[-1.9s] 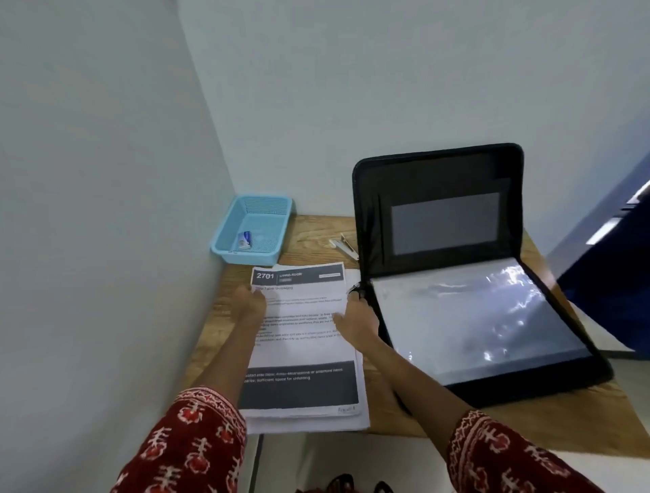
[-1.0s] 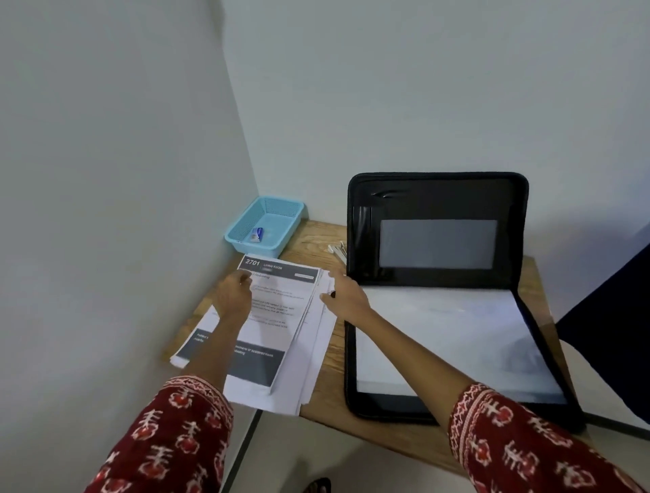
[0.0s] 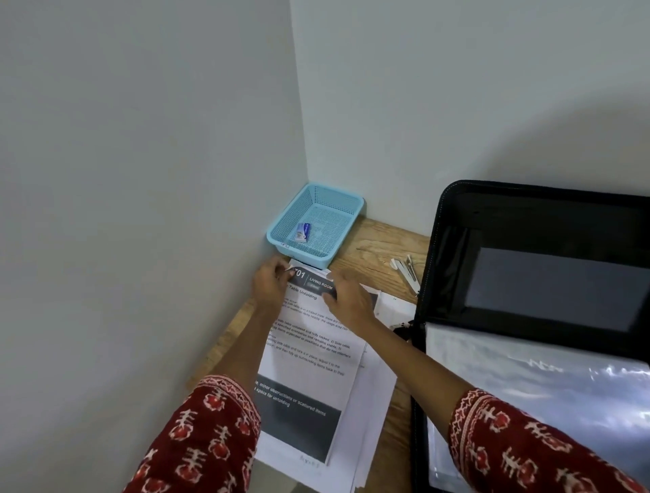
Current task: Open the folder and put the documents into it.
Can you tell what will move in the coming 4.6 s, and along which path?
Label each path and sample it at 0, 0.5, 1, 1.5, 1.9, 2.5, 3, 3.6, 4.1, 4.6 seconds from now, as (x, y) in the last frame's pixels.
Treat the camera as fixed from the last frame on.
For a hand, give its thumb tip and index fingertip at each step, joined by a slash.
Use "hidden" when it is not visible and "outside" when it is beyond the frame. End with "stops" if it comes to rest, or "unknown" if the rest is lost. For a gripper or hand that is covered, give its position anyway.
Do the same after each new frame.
printed document headed 2701: (308, 351) (356, 356) outside outside outside outside outside outside outside outside
left hand: (290, 272)/(289, 270) (350, 257)/(340, 254) (614, 425)/(600, 402) outside/(628, 390) outside/(639, 427) outside outside outside outside outside
right hand: (326, 290)/(329, 277) (386, 285)/(382, 270) outside outside outside outside outside outside outside outside

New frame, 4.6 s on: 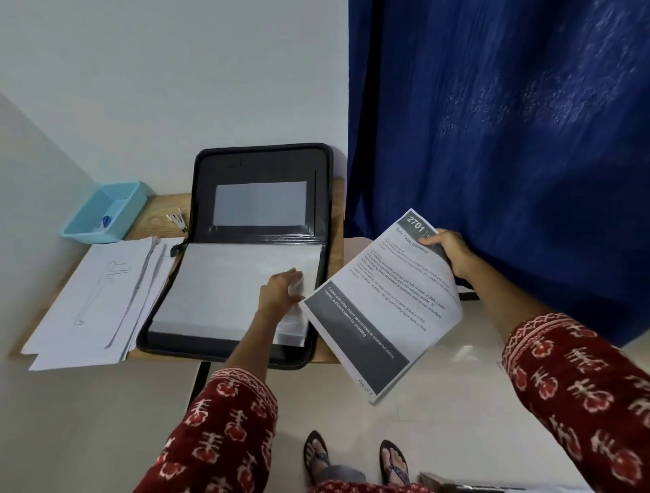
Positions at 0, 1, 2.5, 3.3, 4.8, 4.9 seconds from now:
printed document headed 2701: (384, 303) (380, 268) (374, 265) (374, 263) (367, 258) (368, 259)
left hand: (301, 294)/(300, 276) (286, 289)/(287, 289) (290, 309)/(287, 305) (288, 321)/(299, 318) (283, 328)/(280, 312) (280, 325)/(280, 321)
right hand: (419, 246)/(418, 241) (423, 235)/(422, 232) (422, 264)/(415, 254) (426, 254)/(420, 251) (410, 261)/(401, 255) (409, 262)/(402, 256)

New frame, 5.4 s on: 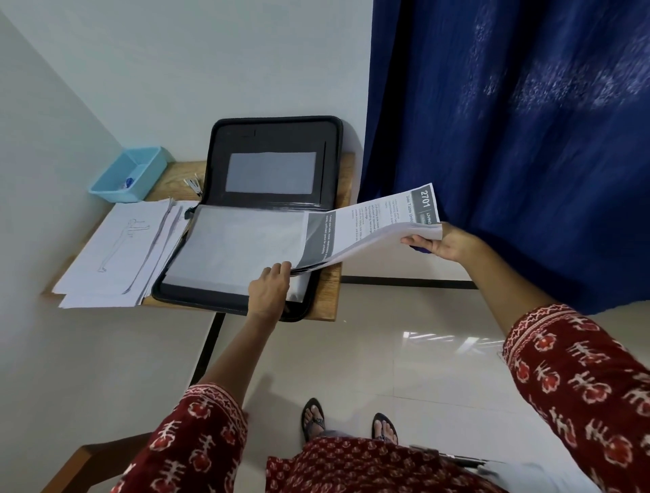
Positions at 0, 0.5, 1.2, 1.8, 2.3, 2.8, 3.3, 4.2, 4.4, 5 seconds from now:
printed document headed 2701: (369, 226) (368, 228) (365, 235) (361, 245) (364, 242) (364, 237) (367, 235) (363, 249) (359, 258) (335, 253)
left hand: (275, 314)/(284, 280) (274, 274)/(277, 274) (289, 282)/(282, 256) (287, 278)/(286, 286) (288, 280)/(281, 261) (261, 296)/(266, 289) (273, 288)/(273, 271) (271, 305)/(282, 291) (272, 317)/(283, 301) (288, 325)/(291, 308)
right hand: (414, 228)/(406, 223) (415, 243)/(408, 233) (413, 248)/(407, 239) (368, 232)/(399, 196) (310, 269)/(290, 265) (326, 283)/(311, 277) (325, 275)/(312, 274) (302, 286)/(302, 279) (342, 244)/(354, 234) (393, 244)/(388, 240)

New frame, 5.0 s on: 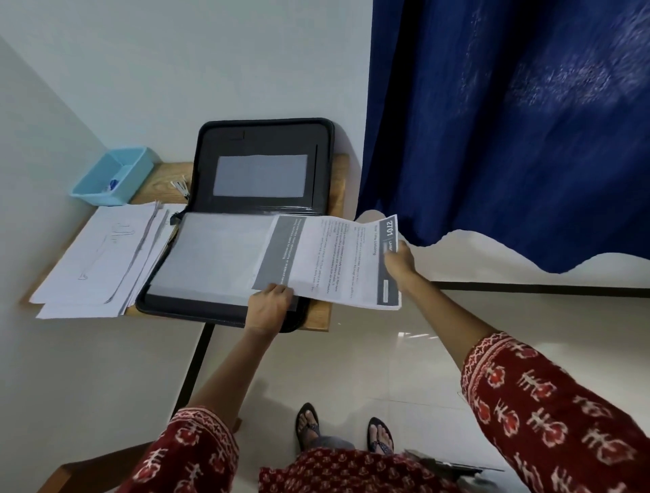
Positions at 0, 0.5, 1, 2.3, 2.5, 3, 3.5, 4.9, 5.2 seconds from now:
printed document headed 2701: (328, 259) (292, 257) (247, 253) (245, 264) (244, 263) (244, 263) (244, 263) (215, 210) (225, 178)
black zip folder with plastic sleeves: (252, 217) (252, 217) (252, 217) (252, 217) (252, 217) (252, 217) (252, 217) (228, 235) (234, 223)
left hand: (280, 336)/(283, 318) (276, 334)/(276, 317) (275, 311)/(276, 303) (199, 239)/(208, 229) (213, 235)/(217, 222) (218, 256)/(218, 237) (200, 275)/(201, 247) (190, 189)/(203, 187) (191, 140)/(205, 132)
right hand: (388, 250)/(383, 245) (357, 254)/(358, 255) (310, 249)/(309, 245) (222, 235)/(227, 221) (219, 234)/(229, 216) (217, 254)/(238, 238) (246, 248)/(271, 228) (243, 203)/(244, 199) (259, 149)/(257, 134)

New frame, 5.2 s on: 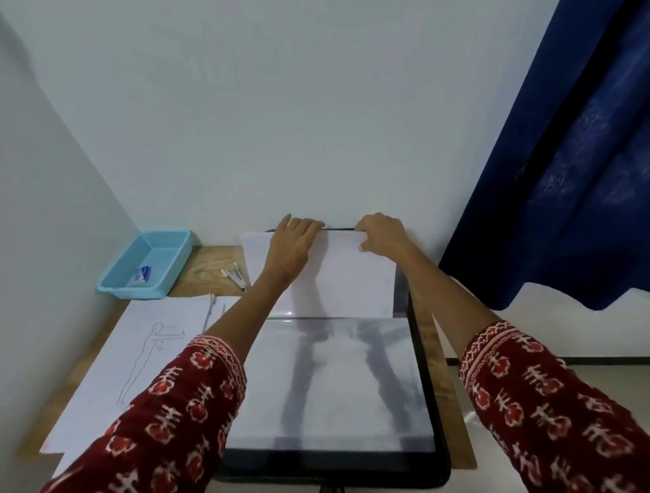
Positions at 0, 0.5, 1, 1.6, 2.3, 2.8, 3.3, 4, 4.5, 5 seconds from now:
printed document headed 2701: (323, 274) (324, 263) (400, 292) stops
document with human figure drawing: (137, 361) (137, 361) (137, 361) (146, 365) (229, 297) (335, 330) (402, 329) (487, 310) (482, 313) (496, 326)
left hand: (298, 238)/(314, 229) (339, 292)/(332, 270) (293, 323)/(289, 308) (163, 414)/(135, 398) (168, 287)/(171, 283) (284, 321)/(281, 315) (384, 299)/(391, 306) (438, 385)/(400, 343) (390, 356)/(385, 340) (397, 363)/(395, 368)
right hand: (362, 245)/(355, 229) (376, 263)/(368, 245) (344, 302)/(330, 292) (174, 342)/(202, 323) (247, 278)/(243, 265) (402, 273)/(399, 261) (462, 317)/(455, 307) (544, 333)/(547, 327) (537, 335)/(538, 330) (558, 341)/(548, 336)

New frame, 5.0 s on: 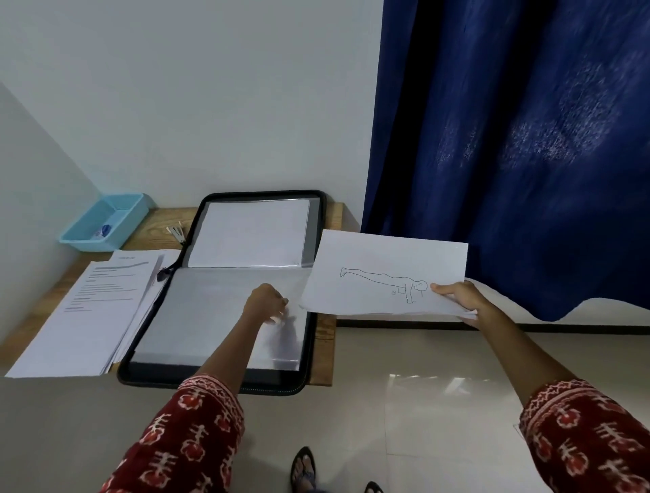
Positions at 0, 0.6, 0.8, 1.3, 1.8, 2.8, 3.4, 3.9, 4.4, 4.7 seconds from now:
document with human figure drawing: (388, 276) (373, 302) (368, 288) (358, 287) (357, 286) (355, 290) (358, 288) (326, 311) (306, 310) (258, 310)
left hand: (284, 305)/(284, 310) (286, 315)/(280, 309) (283, 328)/(285, 319) (285, 337)/(279, 337) (286, 328)/(293, 320) (264, 384)/(280, 344) (269, 385)/(288, 343) (281, 394)/(292, 353) (236, 403)/(249, 376) (239, 398)/(250, 373)
right hand: (430, 288)/(429, 285) (440, 299)/(432, 293) (433, 286)/(425, 281) (419, 279)/(417, 273) (406, 278)/(404, 273) (406, 280)/(409, 274) (407, 278)/(406, 272) (370, 301)/(367, 297) (373, 306)/(366, 298) (322, 305)/(323, 296)

